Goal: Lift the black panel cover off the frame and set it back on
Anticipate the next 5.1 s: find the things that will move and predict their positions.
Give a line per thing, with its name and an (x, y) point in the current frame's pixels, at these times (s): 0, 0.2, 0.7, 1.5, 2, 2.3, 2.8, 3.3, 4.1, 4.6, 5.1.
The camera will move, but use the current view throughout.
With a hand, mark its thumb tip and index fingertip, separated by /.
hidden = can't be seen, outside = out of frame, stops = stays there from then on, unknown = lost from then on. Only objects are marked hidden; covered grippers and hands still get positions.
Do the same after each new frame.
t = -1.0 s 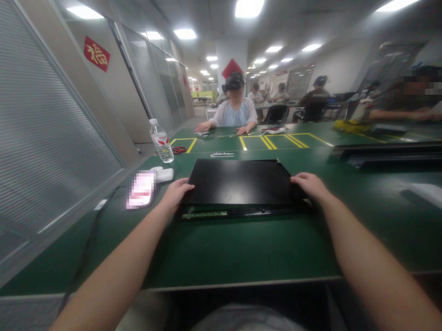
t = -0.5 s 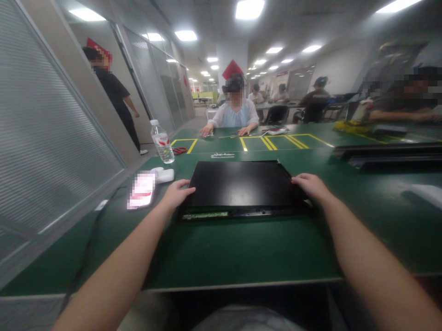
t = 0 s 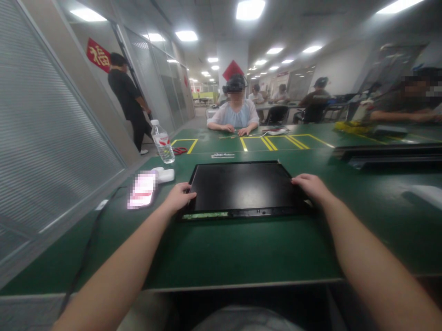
left hand: (198, 194)/(197, 192) (199, 195)/(196, 192) (198, 196)/(195, 192) (199, 196)/(195, 191) (198, 196)/(195, 190) (200, 199)/(197, 187) (197, 213)/(198, 203) (198, 211)/(199, 203) (197, 211)/(198, 205) stops

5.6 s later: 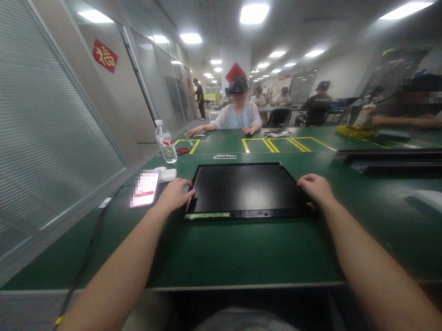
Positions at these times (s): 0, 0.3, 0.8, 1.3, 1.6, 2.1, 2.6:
left hand: (195, 191)/(192, 189) (193, 192)/(184, 197) (189, 191)/(185, 194) (192, 186)/(186, 183) (192, 184)/(185, 182) (195, 181)/(196, 177) (201, 188)/(197, 182)

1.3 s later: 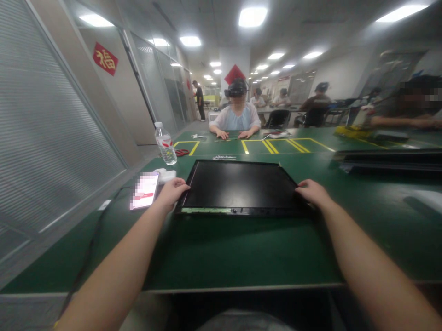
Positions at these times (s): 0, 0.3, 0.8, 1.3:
left hand: (191, 188)/(185, 185) (191, 186)/(184, 184) (195, 182)/(195, 178) (200, 190)/(196, 183)

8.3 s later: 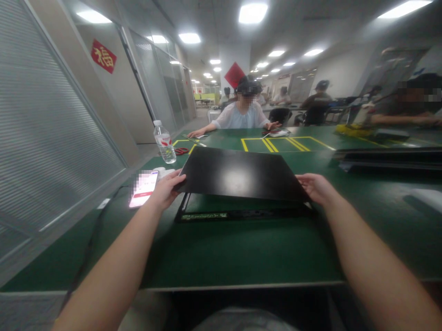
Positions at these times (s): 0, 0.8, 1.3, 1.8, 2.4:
black panel cover: (238, 173) (235, 174) (237, 179) (240, 181) (242, 182)
left hand: (189, 179)/(189, 171) (186, 182)/(184, 172) (189, 187)/(186, 177) (192, 189)/(189, 179) (195, 190)/(190, 181)

